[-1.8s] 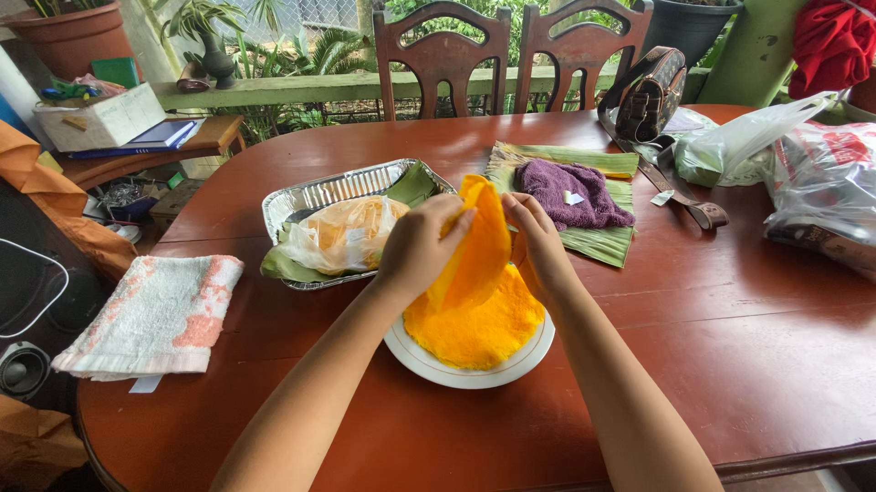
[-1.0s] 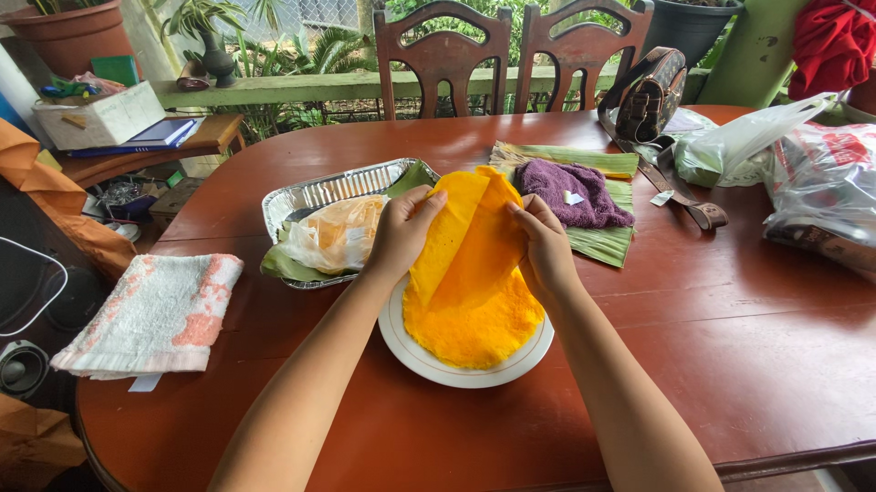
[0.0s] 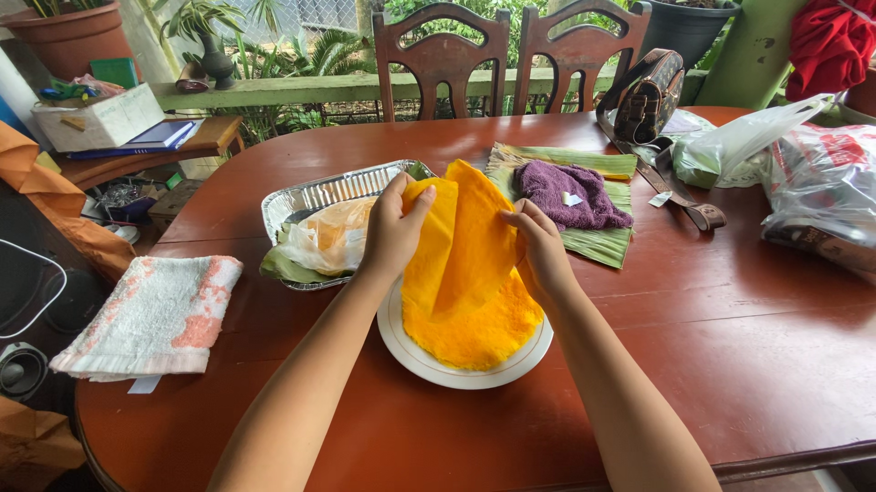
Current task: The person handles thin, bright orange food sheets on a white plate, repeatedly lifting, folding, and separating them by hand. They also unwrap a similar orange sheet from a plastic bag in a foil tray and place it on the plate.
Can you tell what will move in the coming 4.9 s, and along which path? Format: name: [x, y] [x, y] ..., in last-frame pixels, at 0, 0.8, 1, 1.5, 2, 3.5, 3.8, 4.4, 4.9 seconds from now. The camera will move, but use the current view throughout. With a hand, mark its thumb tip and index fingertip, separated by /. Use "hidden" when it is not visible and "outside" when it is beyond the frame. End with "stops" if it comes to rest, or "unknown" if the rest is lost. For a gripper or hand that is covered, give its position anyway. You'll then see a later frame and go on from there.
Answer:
thin round orange wrapper: [483, 239] [490, 253] [492, 251] [485, 254] [483, 257] [478, 255] [481, 254] stops
thin round orange wrapper: [430, 246] [444, 255] [443, 250] [436, 266] [433, 274] [430, 273] [435, 263] [448, 255] [447, 265]
left hand: [433, 187]/[425, 200] [454, 209]/[437, 214] [443, 204]/[427, 214] [468, 215]/[452, 213] [462, 210]/[448, 218] [461, 210]/[444, 213] [452, 205]/[439, 211] [468, 220]/[449, 200] [463, 231]/[457, 189]
right hand: [506, 209]/[513, 217] [495, 224]/[496, 208] [495, 223]/[496, 208] [487, 227]/[485, 207] [487, 219]/[499, 224] [491, 216]/[506, 221] [501, 214]/[511, 216] [507, 211]/[509, 205] [482, 236]/[497, 208]

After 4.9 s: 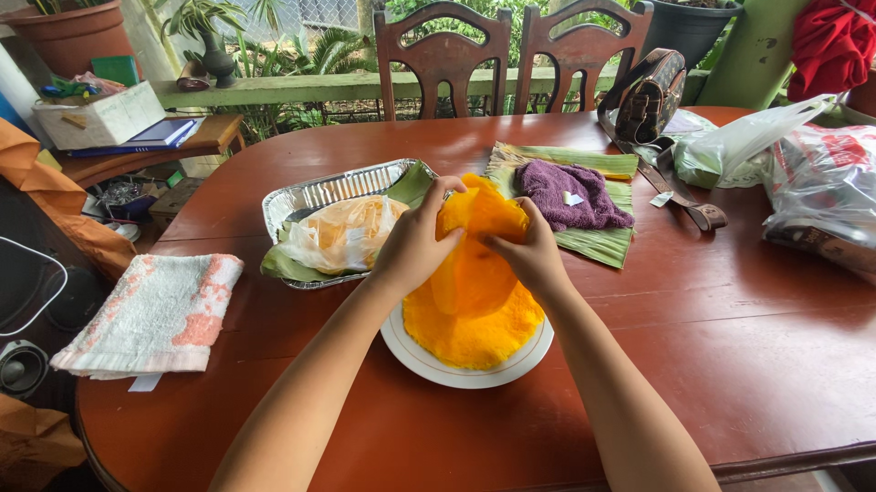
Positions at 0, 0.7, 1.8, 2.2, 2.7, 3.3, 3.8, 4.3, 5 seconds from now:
left hand: [463, 231]/[457, 190] [469, 238]/[465, 227] [464, 237]/[460, 229] [468, 246]/[460, 234] [467, 229]/[458, 225] [469, 236]/[463, 216] [466, 243]/[461, 221] [465, 243]/[458, 220] [472, 239]/[462, 205]

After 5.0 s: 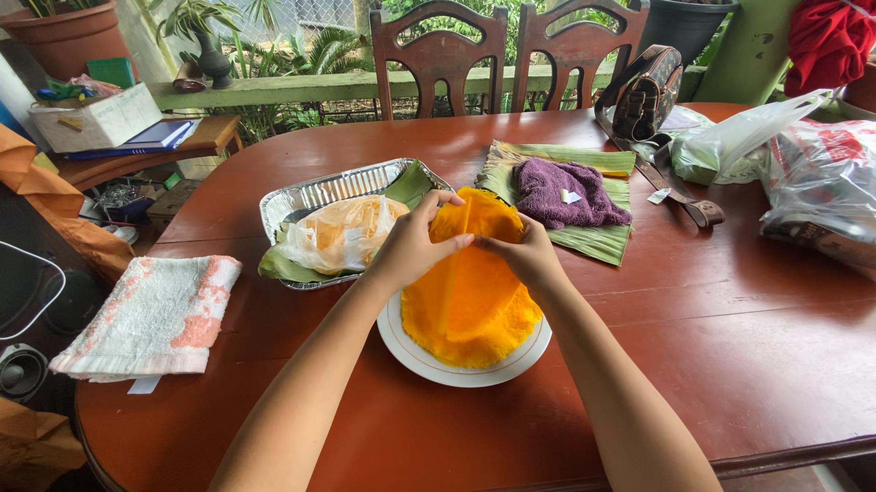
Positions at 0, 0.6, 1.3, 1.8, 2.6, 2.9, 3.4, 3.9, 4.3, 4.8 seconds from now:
thin round orange wrapper: [485, 264] [485, 261] [480, 268] [477, 269] [477, 251] [476, 253] [486, 262] [496, 237] [488, 251] [494, 238]
thin round orange wrapper: [435, 276] [437, 266] [434, 284] [431, 286] [436, 259] [439, 260] [450, 276] [457, 248] [454, 261] [459, 238]
left hand: [469, 238]/[458, 205] [457, 233]/[455, 200] [460, 248]/[467, 194] [461, 249]/[470, 195] [454, 228]/[448, 183] [462, 216]/[452, 208] [476, 224]/[461, 229] [453, 212]/[446, 219] [458, 207]/[450, 209] [464, 206]/[448, 210]
right hand: [477, 237]/[480, 216] [479, 238]/[483, 218] [468, 252]/[480, 201] [472, 249]/[477, 208] [473, 239]/[480, 201] [469, 237]/[471, 207] [489, 219]/[488, 218] [514, 203]/[510, 202] [494, 216]/[495, 202] [495, 211]/[513, 212]

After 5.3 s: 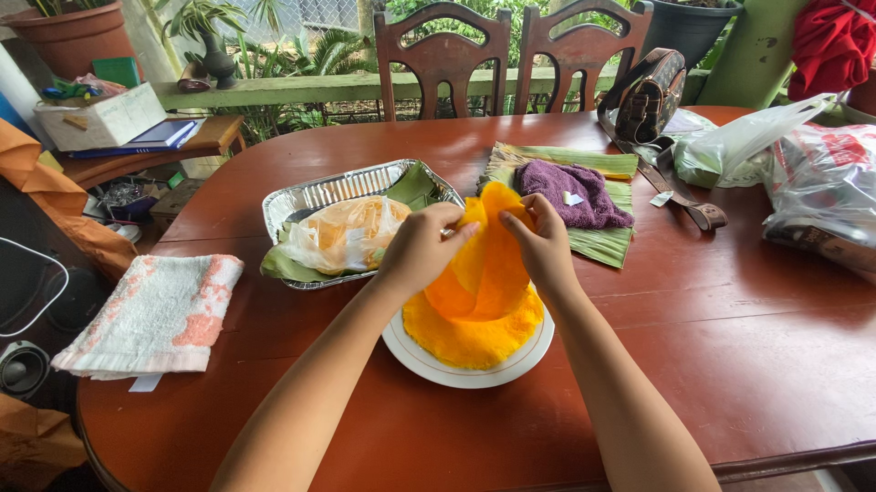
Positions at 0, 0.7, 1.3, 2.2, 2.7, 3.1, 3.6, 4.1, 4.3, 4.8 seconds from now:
thin round orange wrapper: [500, 256] [487, 251] [499, 237] [492, 232] [496, 261] [490, 240] [501, 237] [496, 248] [501, 249] [538, 216]
thin round orange wrapper: [460, 262] [456, 247] [457, 242] [445, 252] [459, 260] [446, 236] [449, 239] [444, 247] [441, 250] [440, 233]
left hand: [475, 226]/[467, 225] [468, 223]/[451, 232] [462, 222]/[454, 229] [458, 215]/[456, 213] [481, 231]/[462, 226] [455, 210]/[450, 206] [455, 225]/[456, 202] [448, 224]/[436, 182] [438, 222]/[428, 171] [447, 223]/[459, 176]
right hand: [503, 213]/[511, 211] [485, 229]/[493, 209] [509, 214]/[501, 197] [510, 211]/[493, 198] [501, 213]/[499, 202] [507, 209]/[510, 203] [515, 209]/[512, 195] [495, 230]/[493, 216] [503, 227]/[503, 215] [564, 190]/[568, 177]

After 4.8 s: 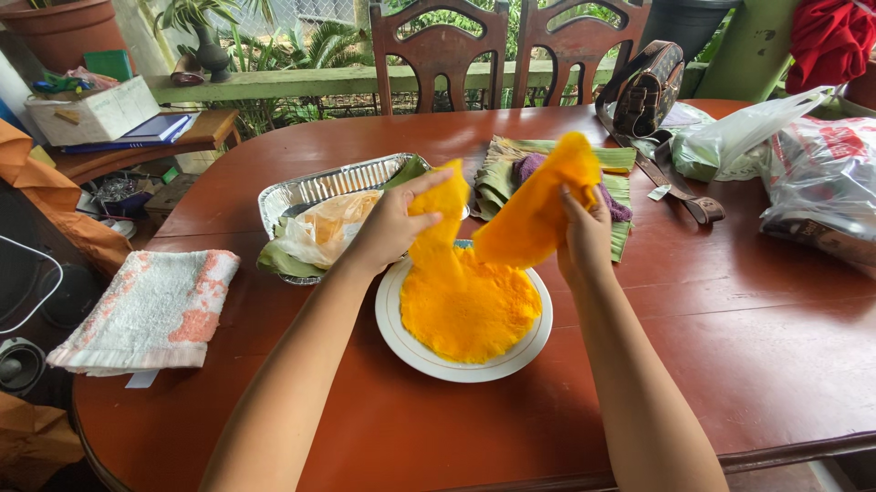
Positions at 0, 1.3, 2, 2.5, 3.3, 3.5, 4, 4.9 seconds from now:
thin round orange wrapper: [537, 209] [492, 234] [453, 213] [475, 221] [476, 215] [481, 215] [466, 226] [459, 240]
thin round orange wrapper: [438, 225] [468, 308] stops
left hand: [445, 216]/[457, 169] [453, 207]/[455, 195] [402, 185]/[398, 172] [435, 198]/[441, 191] [457, 198]/[437, 148] [471, 206]/[457, 151] [477, 221]/[474, 181] [472, 215]/[473, 201]
right hand: [563, 183]/[566, 170] [528, 202]/[515, 178] [517, 213]/[511, 186] [534, 199]/[531, 180] [508, 199]/[490, 189] [527, 196]/[503, 182] [483, 231]/[484, 209] [502, 207]/[492, 211]

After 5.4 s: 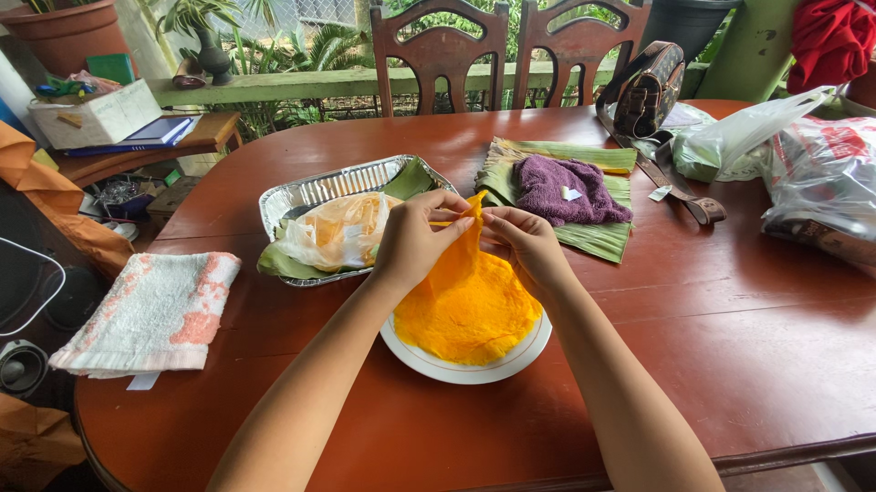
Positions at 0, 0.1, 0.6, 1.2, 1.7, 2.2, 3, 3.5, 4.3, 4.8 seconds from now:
left hand: [469, 219]/[464, 209] [467, 219]/[456, 210] [465, 220]/[463, 203] [467, 219]/[459, 214] [466, 213]/[460, 214] [462, 221]/[458, 222] [470, 222]/[465, 228] [468, 213]/[454, 217] [473, 224]/[464, 233] [472, 229]/[460, 236]
right hand: [492, 216]/[480, 213] [489, 220]/[478, 214] [488, 223]/[479, 198] [474, 235]/[477, 191] [481, 227]/[480, 189] [480, 229]/[479, 191] [488, 217]/[482, 223] [485, 217]/[480, 227] [470, 227]/[477, 231] [483, 225]/[489, 228]

